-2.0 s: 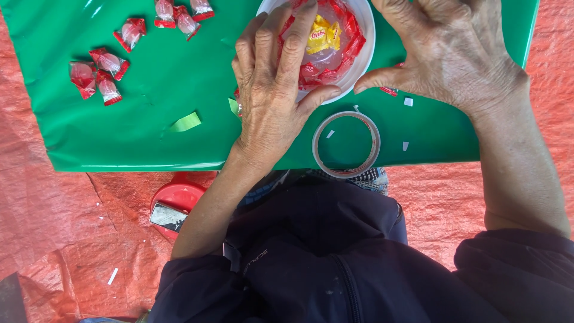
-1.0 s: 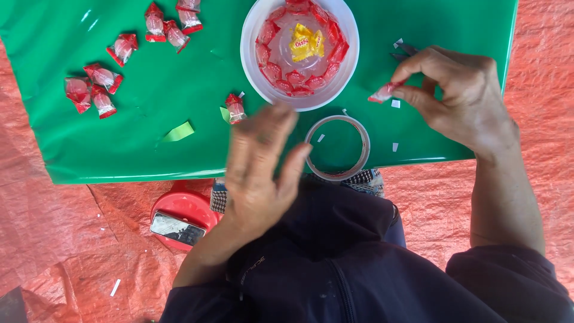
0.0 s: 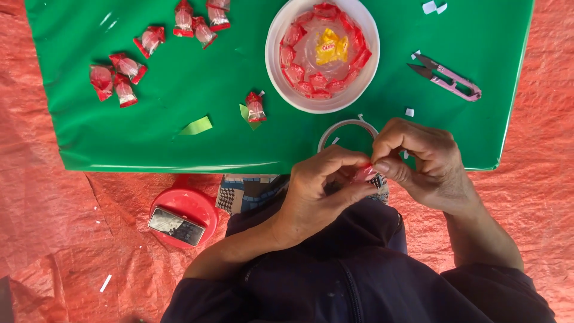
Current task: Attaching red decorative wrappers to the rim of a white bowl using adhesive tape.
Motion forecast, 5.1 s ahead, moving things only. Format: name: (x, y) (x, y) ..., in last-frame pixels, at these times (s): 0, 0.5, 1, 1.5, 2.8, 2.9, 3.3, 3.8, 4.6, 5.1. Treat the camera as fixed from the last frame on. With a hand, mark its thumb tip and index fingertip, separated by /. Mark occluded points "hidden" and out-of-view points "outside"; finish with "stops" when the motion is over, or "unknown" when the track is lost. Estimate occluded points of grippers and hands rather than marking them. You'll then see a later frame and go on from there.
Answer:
red wrapped candy: (364, 174) (340, 152) (288, 128) (297, 142) (332, 165) (334, 166) (350, 167) (357, 162) (376, 169) (374, 167)
roll of white tape: (348, 144) (348, 144) (348, 144) (368, 152) (389, 144) (389, 142) (398, 137) (407, 132) stops
pink thread snips: (447, 78) (447, 78) (447, 78) (447, 78) (447, 78) (447, 78) (447, 78) (457, 86) (421, 153) (403, 153)
left hand: (373, 182)/(369, 165) (342, 164)/(336, 131) (291, 143)/(287, 126) (302, 149)/(303, 140) (365, 163)/(363, 160) (365, 164)/(365, 163) (375, 168)/(374, 170) (380, 159)/(379, 160) (378, 154)/(380, 159) (378, 152)/(377, 158)

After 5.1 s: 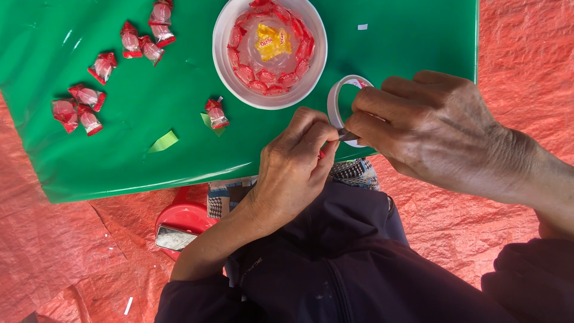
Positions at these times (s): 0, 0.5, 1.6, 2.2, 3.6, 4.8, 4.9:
red wrapped candy: (321, 154) (293, 148) (304, 159) (306, 156) hidden (206, 217) (221, 203)
pink thread snips: (349, 135) (345, 111) (363, 94) stops
small piece of white tape: hidden (331, 142) (363, 144) (365, 150) (402, 140) (396, 148) (391, 151)
left hand: (333, 137)/(331, 144) (326, 145)/(324, 147) (325, 149)/(336, 125) (340, 155)/(342, 134) (264, 161)/(283, 138) (212, 224)/(212, 198) (223, 207)/(216, 189)
right hand: (366, 102)/(371, 124) (340, 112)/(343, 98) (366, 142)/(371, 141) (368, 149)/(378, 143) (410, 141)/(405, 134) (401, 149)/(401, 141) (397, 153)/(397, 145)

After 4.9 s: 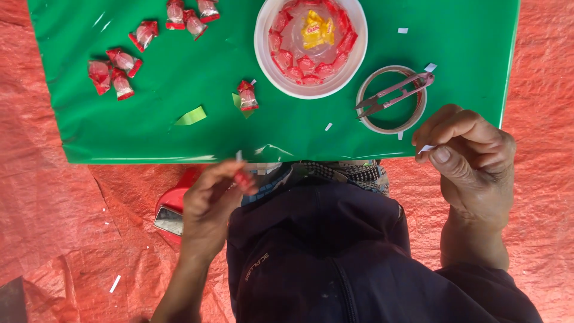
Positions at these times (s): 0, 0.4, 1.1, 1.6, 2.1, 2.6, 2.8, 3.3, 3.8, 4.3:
red wrapped candy: (244, 180) (322, 153) (347, 161) (366, 150) (351, 153) (358, 144) (357, 145) (354, 147) (358, 150) (351, 154)
small piece of white tape: (426, 148) (390, 163) (377, 158) (395, 134) (388, 150) (368, 156) (365, 155) (365, 154) (366, 157) (359, 159)
thin white paper strip: (239, 156) (318, 128) (324, 112) hidden hidden hidden hidden hidden hidden hidden
left hand: (245, 186)/(242, 166) (325, 165)/(316, 136) (353, 174)/(326, 119) (274, 170)/(262, 183) (347, 158)/(342, 147) (347, 149)/(339, 145) (350, 150)/(339, 147) (364, 162)/(341, 137) (362, 159)/(346, 131) (353, 154)/(337, 136)
right hand: (433, 150)/(432, 143) (389, 167)/(394, 163) (358, 165)/(383, 155) (379, 148)/(397, 139) (377, 158)/(390, 151) (376, 156)/(376, 153) (372, 155)/(373, 153) (372, 156)/(374, 154) (375, 156)/(378, 155) (364, 161)/(373, 155)

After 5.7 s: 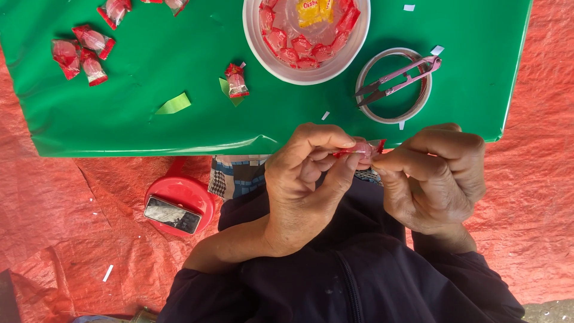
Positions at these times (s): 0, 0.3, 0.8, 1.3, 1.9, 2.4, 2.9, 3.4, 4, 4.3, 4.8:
small piece of white tape: (356, 152) (357, 148) (362, 155) (370, 163) (361, 156) (357, 158) (359, 159) (361, 161) (363, 154) (369, 159) (366, 159)
left hand: (360, 159)/(351, 147) (357, 156)/(348, 143) (363, 163)/(356, 148) (359, 161)/(360, 151) (351, 141)/(354, 140) (347, 140)/(349, 115) (373, 165)/(370, 141) (353, 164)/(356, 133) (361, 161)/(350, 161) (357, 165)/(360, 159) (353, 165)/(351, 164)
right hand: (376, 162)/(382, 157) (384, 167)/(388, 163) (375, 158)/(383, 152) (389, 145)/(382, 153) (374, 145)/(376, 150) (374, 147)/(374, 153) (372, 154)/(383, 135) (378, 152)/(387, 142) (376, 159)/(391, 144) (380, 150)/(390, 147) (371, 160)/(384, 151)

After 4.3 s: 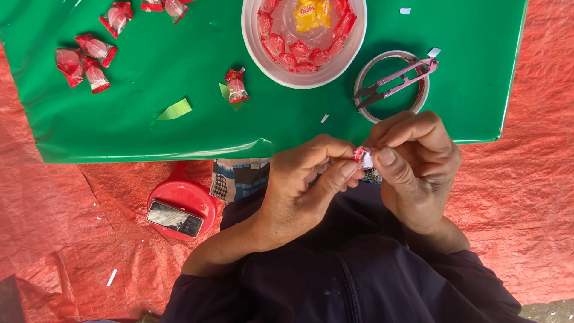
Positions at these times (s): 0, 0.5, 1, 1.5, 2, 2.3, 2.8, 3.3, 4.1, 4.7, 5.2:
red wrapped candy: (363, 157) (365, 154) (362, 154) (365, 162) (364, 162) (363, 152) (357, 148) (366, 150) (366, 153) (374, 149) (375, 153)
left hand: (355, 167)/(359, 162) (352, 167)/(350, 166) (358, 165)/(357, 166) (359, 170)/(362, 168) (359, 172)/(361, 170) (352, 166)/(350, 168) (358, 164)/(354, 167) (350, 163)/(347, 166) (358, 167)/(357, 165) stops
right hand: (378, 152)/(389, 149) (369, 162)/(383, 153) (362, 166)/(372, 150) (363, 165)/(374, 157) (366, 161)/(374, 156) (372, 163)/(379, 162) (378, 148)/(377, 158) (394, 150)/(403, 156) (386, 147)/(385, 156) (379, 162)/(390, 157) (388, 152)/(398, 149)

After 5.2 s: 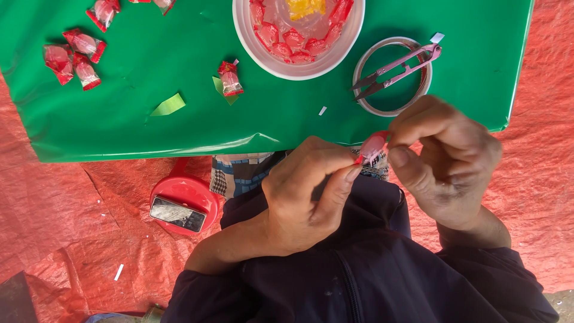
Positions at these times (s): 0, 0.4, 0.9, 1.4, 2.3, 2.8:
red wrapped candy: (372, 148) (374, 157) (370, 155) (361, 156) (365, 139) (364, 138)
left hand: (353, 162)/(355, 161) (368, 170)/(355, 165) (374, 183)/(356, 160) (360, 166)/(350, 161) (354, 157)/(352, 149) (354, 155)/(353, 151)
right hand: (386, 146)/(397, 143) (377, 164)/(395, 145) (376, 159)/(387, 144) (369, 158)/(372, 146) (360, 153)/(379, 134) (359, 141)/(377, 134)

